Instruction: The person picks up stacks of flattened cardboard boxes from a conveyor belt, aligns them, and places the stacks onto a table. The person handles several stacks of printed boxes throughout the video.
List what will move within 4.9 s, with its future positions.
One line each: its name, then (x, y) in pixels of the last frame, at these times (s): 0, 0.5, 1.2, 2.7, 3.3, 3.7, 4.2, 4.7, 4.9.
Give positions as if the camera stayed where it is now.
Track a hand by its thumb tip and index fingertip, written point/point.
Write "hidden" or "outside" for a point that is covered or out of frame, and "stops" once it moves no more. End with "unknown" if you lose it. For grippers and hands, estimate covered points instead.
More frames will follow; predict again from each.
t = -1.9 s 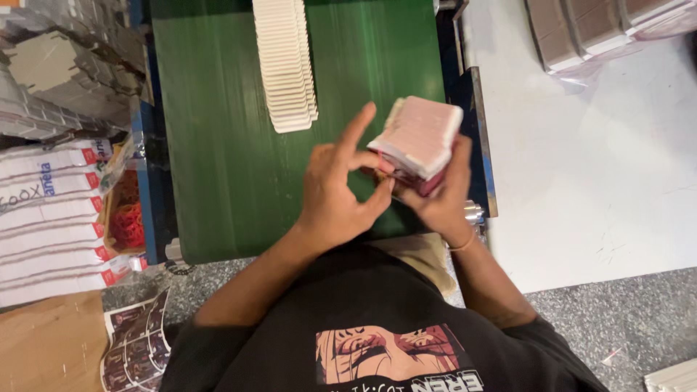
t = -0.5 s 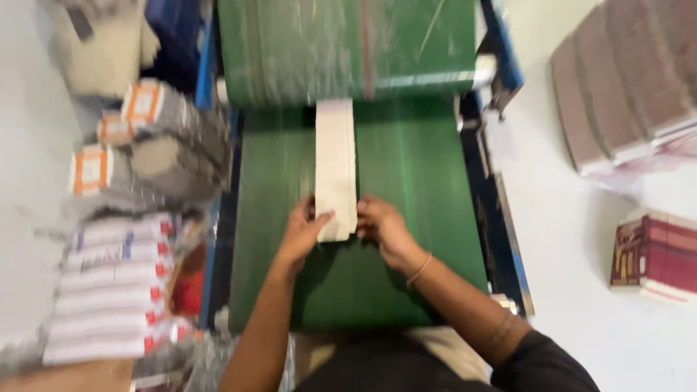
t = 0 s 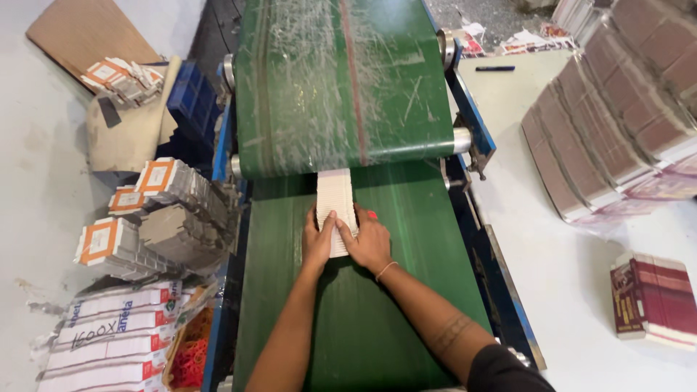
stack of maroon flattened boxes: (335, 212) (331, 211) (330, 209) (322, 220) (376, 180) (377, 187) (381, 189) (386, 186) (388, 182)
left hand: (332, 212)/(321, 202) (329, 213)/(318, 201) (328, 218)/(316, 203) (313, 214)/(303, 199) (377, 215)/(373, 171) (395, 187)/(373, 176) (395, 181)/(370, 172) (403, 172)/(368, 162) (401, 173)/(367, 161)
right hand: (337, 220)/(355, 201) (334, 222)/(351, 201) (333, 226)/(351, 205) (320, 206)/(319, 185) (397, 185)/(395, 173) (398, 191)/(400, 184) (375, 236)/(406, 180) (372, 229)/(407, 177) (375, 223)/(405, 175)

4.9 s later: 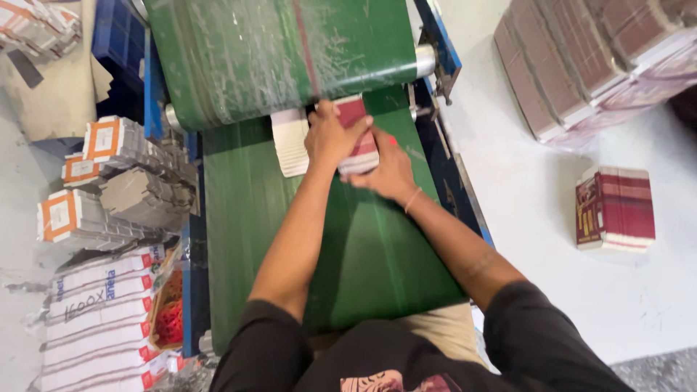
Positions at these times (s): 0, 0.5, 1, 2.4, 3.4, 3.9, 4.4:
stack of maroon flattened boxes: (355, 134) (356, 142) (372, 232) (383, 272) (476, 203) (539, 196) (549, 198)
stack of maroon flattened boxes: (290, 142) (290, 142) (290, 142) (290, 142) (290, 142) (290, 142) (313, 181)
left hand: (368, 122)/(330, 114) (361, 130)/(346, 124) (367, 273)/(358, 215) (334, 296)/(347, 219) (351, 279)/(357, 262) (282, 234)/(269, 217) (304, 219)/(288, 205)
right hand: (345, 180)/(371, 124) (348, 162)/(373, 133) (385, 278)/(379, 232) (397, 304)/(385, 236) (479, 204)/(470, 194) (497, 189)/(549, 171) (333, 209)/(326, 214)

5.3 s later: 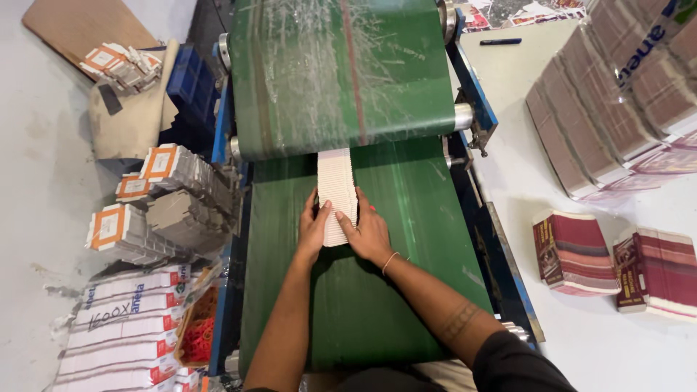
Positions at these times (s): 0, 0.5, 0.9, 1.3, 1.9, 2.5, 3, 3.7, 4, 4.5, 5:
stack of maroon flattened boxes: (337, 197) (333, 199) (331, 200) (328, 198) (317, 204) (316, 199) (341, 249) (371, 176) (375, 176) (381, 178) (382, 177)
left hand: (329, 203)/(321, 186) (327, 207)/(317, 189) (326, 210)/(316, 191) (325, 214)/(315, 194) (320, 224)/(308, 204) (314, 203)/(305, 187) (346, 302)/(342, 257) (386, 175)/(359, 162) (388, 169)/(365, 161) (383, 156)/(378, 171) (384, 156)/(386, 157)
right hand: (339, 215)/(361, 188) (339, 216)/(357, 190) (337, 217)/(355, 191) (335, 220)/(353, 193) (332, 228)/(346, 207) (321, 183)/(321, 170) (365, 270)/(372, 219) (385, 186)/(384, 169) (388, 197)/(395, 168) (373, 203)/(400, 175) (370, 176)/(390, 162)

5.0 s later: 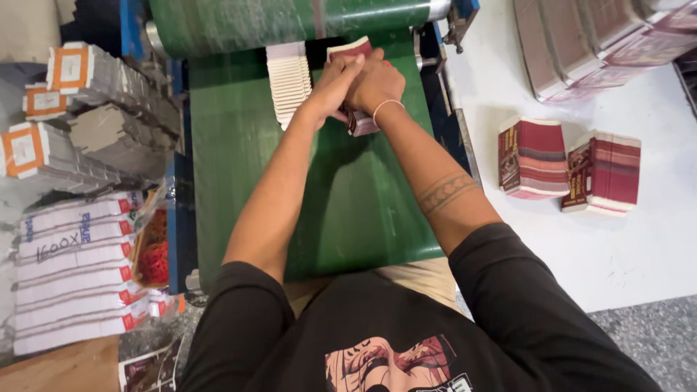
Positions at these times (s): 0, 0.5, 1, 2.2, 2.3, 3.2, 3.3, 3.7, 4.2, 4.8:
stack of maroon flattened boxes: (355, 85) (350, 248) (340, 257) (370, 246) (370, 239) (433, 214) (452, 217) (550, 251) (578, 246) (578, 246)
stack of maroon flattened boxes: (290, 84) (290, 84) (290, 84) (290, 84) (290, 84) (290, 84) (290, 84) (290, 84) (290, 84) (301, 121)
left hand: (358, 57)/(360, 59) (324, 227)/(323, 223) (337, 209)/(337, 206) (299, 213)/(320, 153) (347, 228)/(368, 188) (414, 225)/(412, 222) (410, 226)/(409, 222) (379, 228)/(384, 222) (280, 202)/(278, 191) (293, 132)/(285, 125)
right hand: (342, 84)/(366, 65) (387, 256)/(354, 240) (377, 271)/(337, 252) (395, 265)/(370, 202) (381, 261)/(361, 202) (443, 218)/(438, 201) (467, 218)/(461, 201) (541, 244)/(587, 253) (455, 200)/(464, 179) (312, 133)/(325, 113)

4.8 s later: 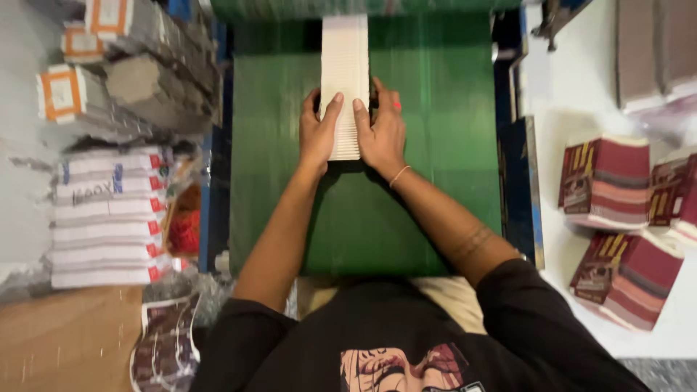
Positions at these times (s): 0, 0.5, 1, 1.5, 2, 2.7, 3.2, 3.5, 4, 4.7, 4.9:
stack of maroon flattened boxes: (345, 89) (343, 97) (342, 99) (341, 97) (341, 98) (392, 136) (410, 64) (416, 65) (427, 57) (426, 52) (419, 110)
left hand: (337, 103)/(328, 92) (338, 115)/(321, 95) (339, 118)/(322, 96) (338, 122)/(322, 100) (328, 85)/(318, 81) (377, 191)/(370, 140) (424, 42)/(397, 37) (432, 69)/(397, 46) (447, 60)/(411, 40) (443, 32)/(422, 29) (410, 125)/(395, 71)
right hand: (359, 107)/(376, 86) (357, 113)/(367, 95) (357, 116)/(367, 99) (355, 120)/(366, 102) (341, 77)/(345, 47) (402, 166)/(423, 112) (427, 76)/(431, 64) (426, 80)/(444, 61) (425, 112)/(451, 66) (409, 69)/(457, 36) (426, 132)/(447, 86)

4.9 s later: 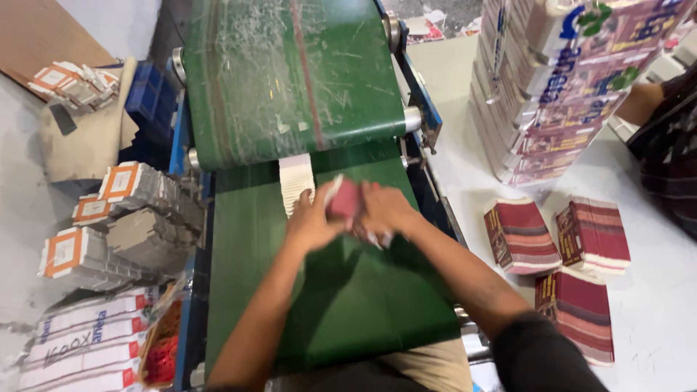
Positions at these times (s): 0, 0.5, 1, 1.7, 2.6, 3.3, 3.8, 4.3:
stack of maroon flattened boxes: (351, 207) (363, 273) (382, 332) (385, 332) (375, 283) (490, 242) (530, 237) (557, 239)
stack of maroon flattened boxes: (296, 182) (296, 182) (296, 182) (296, 182) (296, 182) (296, 182) (296, 182) (305, 214)
left hand: (349, 219)/(332, 188) (348, 273)/(346, 238) (365, 305)/(370, 290) (365, 300)/(369, 280) (359, 302)/(361, 289) (364, 309)/(369, 295) (299, 276)/(297, 261) (301, 225)/(291, 217)
right hand: (361, 222)/(368, 190) (376, 299)/(367, 253) (418, 338)/(371, 302) (421, 329)/(371, 296) (381, 275)/(365, 269) (486, 238)/(511, 217) (471, 226)/(501, 210) (320, 228)/(317, 226)

